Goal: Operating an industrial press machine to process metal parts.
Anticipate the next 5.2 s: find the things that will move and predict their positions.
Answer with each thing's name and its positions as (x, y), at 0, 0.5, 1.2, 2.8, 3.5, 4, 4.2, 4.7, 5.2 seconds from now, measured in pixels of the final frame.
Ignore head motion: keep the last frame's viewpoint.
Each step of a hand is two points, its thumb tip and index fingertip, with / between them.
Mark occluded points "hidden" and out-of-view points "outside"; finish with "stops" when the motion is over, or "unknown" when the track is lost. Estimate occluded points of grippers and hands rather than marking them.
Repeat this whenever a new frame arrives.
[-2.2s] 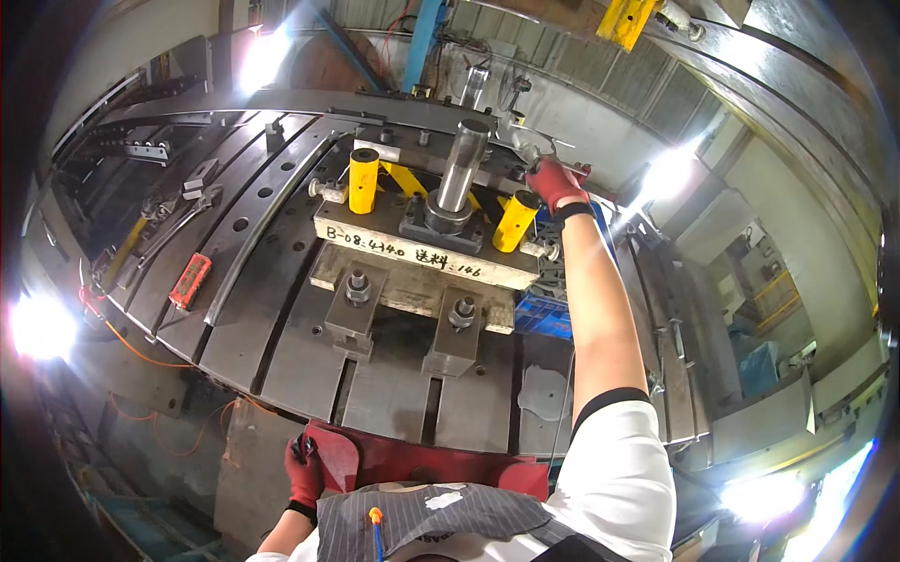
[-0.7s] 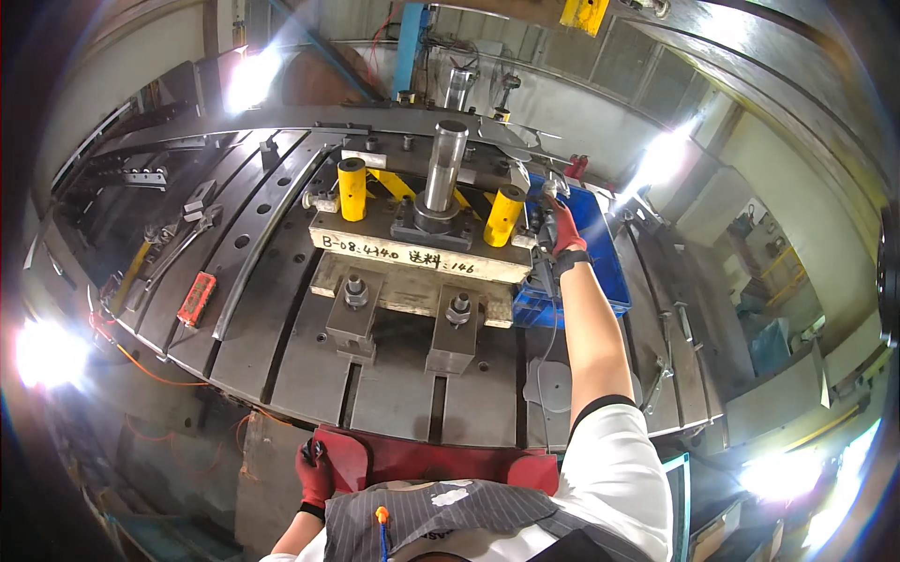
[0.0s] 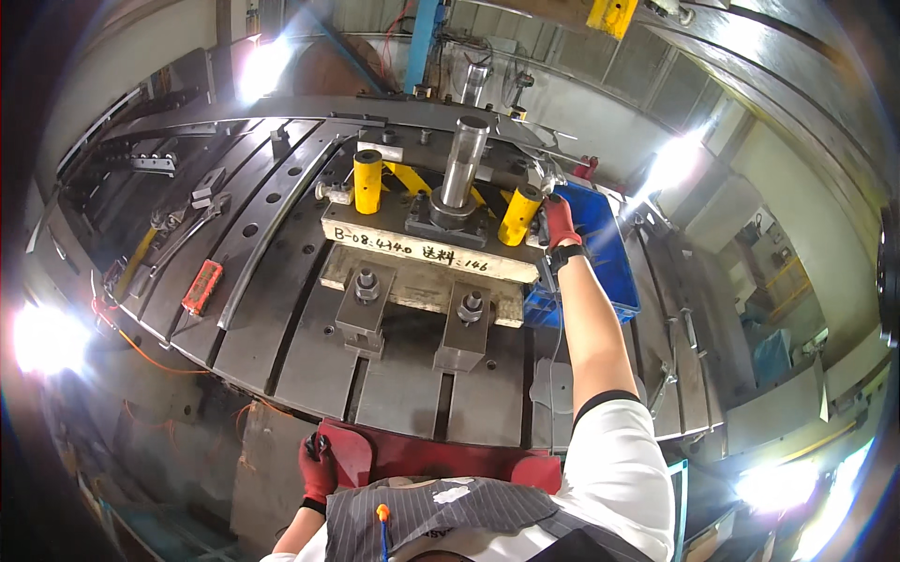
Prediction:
handheld metal pick-up tool: (546, 183) (532, 185) (554, 184) (588, 427) hidden hidden hidden hidden (639, 456)
flat rounded metal blank: (519, 136) (499, 136) (513, 135) (549, 385) stops
left hand: (323, 443)/(322, 442) (319, 452)/(318, 448) (321, 447)/(318, 444) (316, 437)/(317, 431) (340, 453)/(347, 442) (341, 449)/(346, 437) (342, 448)/(346, 437) (344, 448)/(344, 435) (317, 437)/(317, 431)
right hand: (540, 195)/(536, 193) (529, 192)/(523, 198) (544, 203)/(545, 200) (592, 443)/(583, 445) (541, 499)/(538, 499) (542, 495)/(535, 492) (539, 488)/(531, 484) (533, 487)/(533, 483) (612, 493)/(613, 483)

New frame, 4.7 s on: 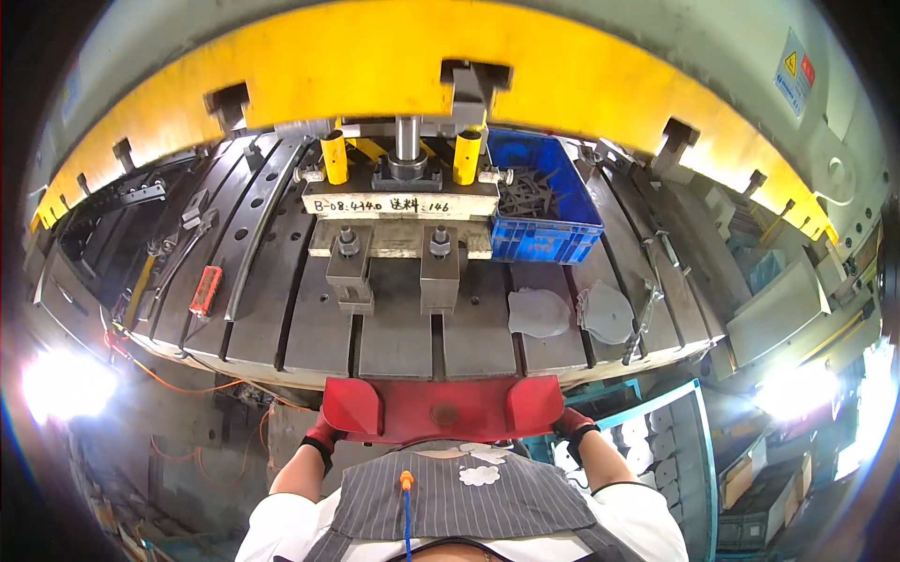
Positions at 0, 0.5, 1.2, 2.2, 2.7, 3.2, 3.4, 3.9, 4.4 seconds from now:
handheld metal pick-up tool: hidden (638, 365) (490, 85) (586, 302) (593, 356) hidden hidden hidden hidden
flat rounded metal blank: hidden hidden hidden (550, 248) (537, 312) stops
left hand: (357, 410)/(356, 398) (327, 396)/(327, 391) (334, 396)/(331, 393) (333, 397)/(331, 393) (316, 403)/(316, 393) (356, 413)/(356, 399) (361, 410)/(361, 396) (359, 410)/(358, 397) (355, 413)/(353, 400)
right hand: (550, 426)/(550, 423) (620, 407)/(620, 398) (487, 114)/(500, 102) (583, 339)/(595, 318) (604, 386)/(596, 385) (550, 426)/(549, 421) (544, 415)/(539, 410) stops

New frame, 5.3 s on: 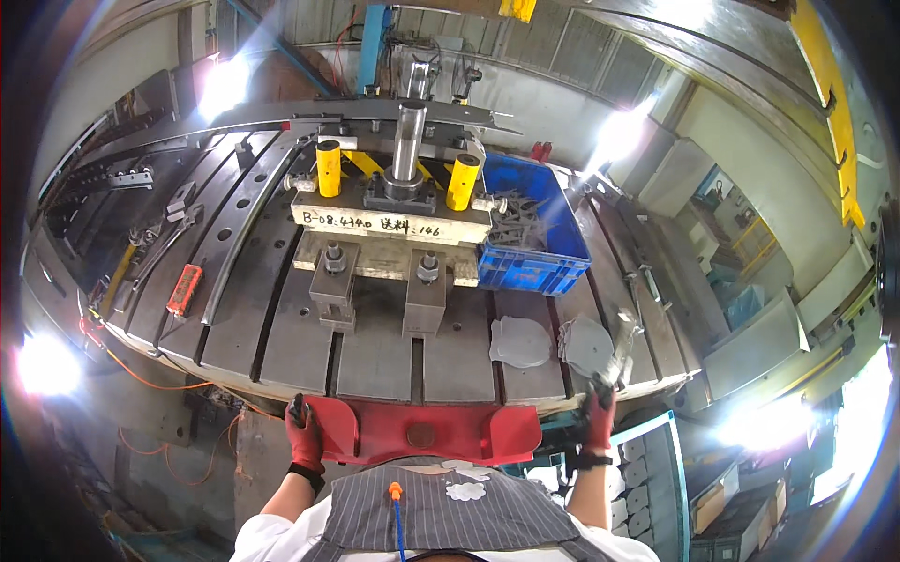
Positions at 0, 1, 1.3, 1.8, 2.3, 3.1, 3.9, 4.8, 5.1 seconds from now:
handheld metal pick-up tool: (617, 360) (532, 85) (521, 113) (481, 122) (514, 122) (564, 366) hidden hidden hidden
flat rounded metal blank: hidden hidden hidden hidden (493, 82) (524, 340) (517, 339) stops
left hand: (310, 412)/(299, 399) (311, 415)/(299, 402) (309, 415)/(299, 402) (308, 417)/(296, 404) (310, 418)/(299, 405) (307, 412)/(299, 397) (336, 434)/(331, 419) (332, 436)/(326, 418) (327, 433)/(320, 419)
right hand: (585, 394)/(596, 381) (505, 113)/(513, 106) (513, 156)/(528, 138) (486, 146)/(497, 131) (505, 158)/(520, 142) (574, 389)/(562, 389) (523, 450)/(520, 448) stops

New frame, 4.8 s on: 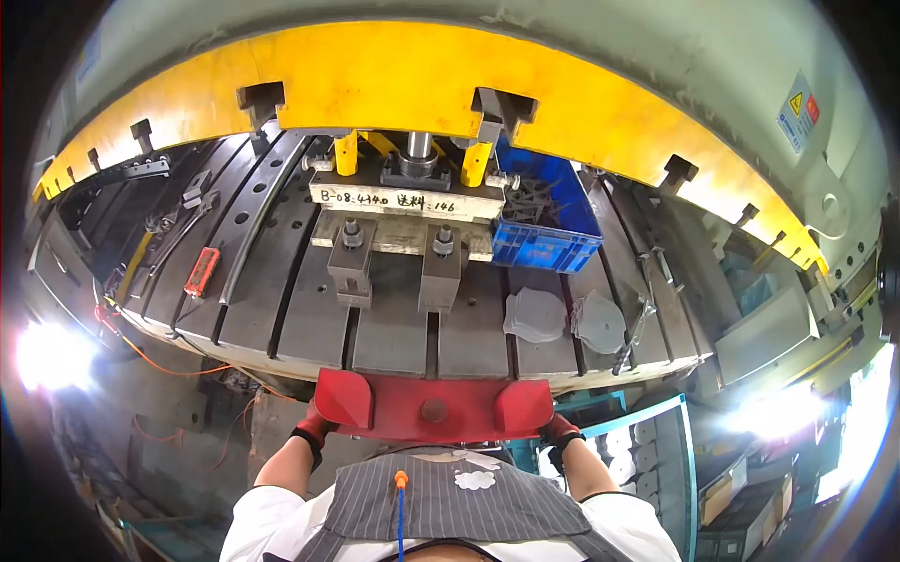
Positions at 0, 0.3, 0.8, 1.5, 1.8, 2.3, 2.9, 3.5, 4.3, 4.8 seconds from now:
handheld metal pick-up tool: hidden hidden (634, 383) (513, 89) (502, 110) (560, 154) (567, 353) (570, 418) hidden hidden
flat rounded metal blank: hidden hidden hidden hidden (477, 88) (526, 109) (538, 313) stops
left hand: (350, 409)/(344, 392) (345, 406)/(338, 392) (319, 382)/(312, 372) (329, 385)/(318, 371) (328, 387)/(317, 375) (327, 389)/(318, 375) (326, 385)/(316, 368) (326, 411)/(327, 402) (346, 408)/(341, 389) (346, 404)/(341, 390)
right hand: (537, 432)/(533, 429) (538, 431)/(534, 426) (599, 408)/(606, 397) (504, 122)/(517, 111) (490, 132)/(501, 122) (555, 193)/(562, 178) (562, 377)/(568, 366) (569, 435)/(565, 440) (538, 424)/(534, 421) (537, 424)/(532, 422)

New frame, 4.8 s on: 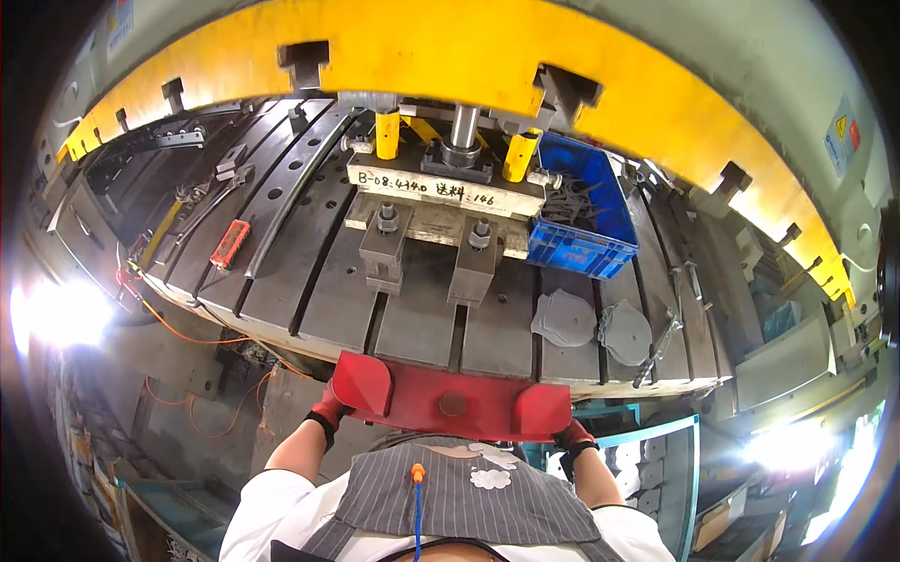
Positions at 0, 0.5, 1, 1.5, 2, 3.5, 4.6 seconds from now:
handheld metal pick-up tool: hidden (625, 434) (599, 229) (559, 114) (569, 108) hidden hidden
flat rounded metal blank: hidden hidden hidden hidden (547, 66) (568, 318) (568, 318)
left hand: (362, 389)/(359, 374) (333, 369)/(333, 362) (346, 371)/(335, 356) (349, 365)/(339, 352) (348, 372)/(339, 358) (349, 398)/(357, 383) (363, 383)/(363, 369)
right hand: (550, 429)/(546, 426) (599, 443)/(602, 442) (590, 266)/(593, 249) (547, 140)/(553, 131) (555, 140)/(566, 130) (550, 438)/(549, 438) (550, 436)/(549, 434)

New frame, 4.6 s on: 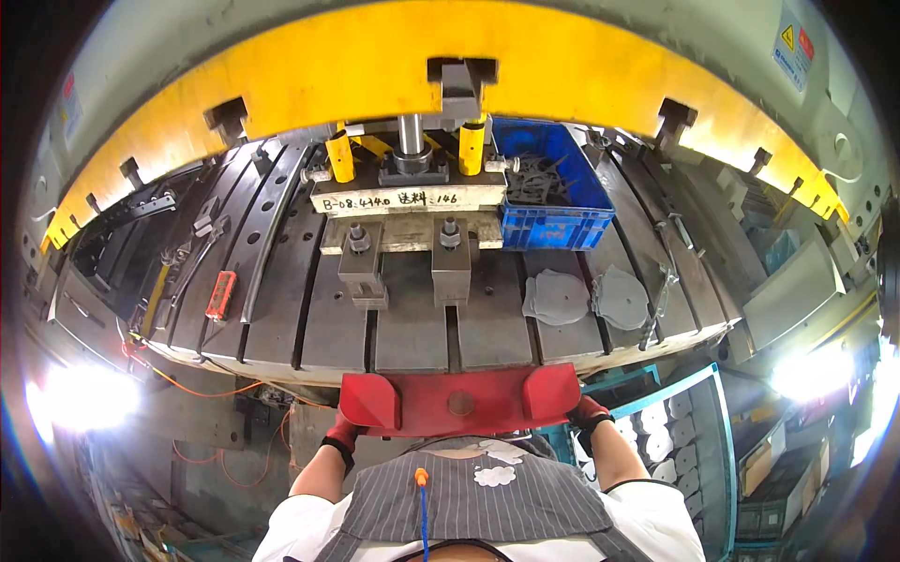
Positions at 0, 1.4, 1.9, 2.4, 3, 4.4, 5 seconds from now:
handheld metal pick-up tool: hidden (471, 79) (502, 83) (603, 281) (620, 355) hidden (600, 394)
flat rounded metal blank: hidden (448, 85) (474, 62) (568, 230) (558, 295) stops
left hand: (372, 403)/(369, 389) (349, 391)/(340, 380) (350, 394)/(341, 384) (348, 394)/(340, 381) (326, 400)/(327, 389) (379, 409)/(370, 392) (347, 407)/(342, 400)
right hand: (567, 415)/(566, 413) (468, 102)/(482, 92) (501, 107)/(514, 91) (602, 318)/(612, 300) (628, 382)/(617, 379) (568, 406)/(566, 403) (595, 400)/(588, 402)

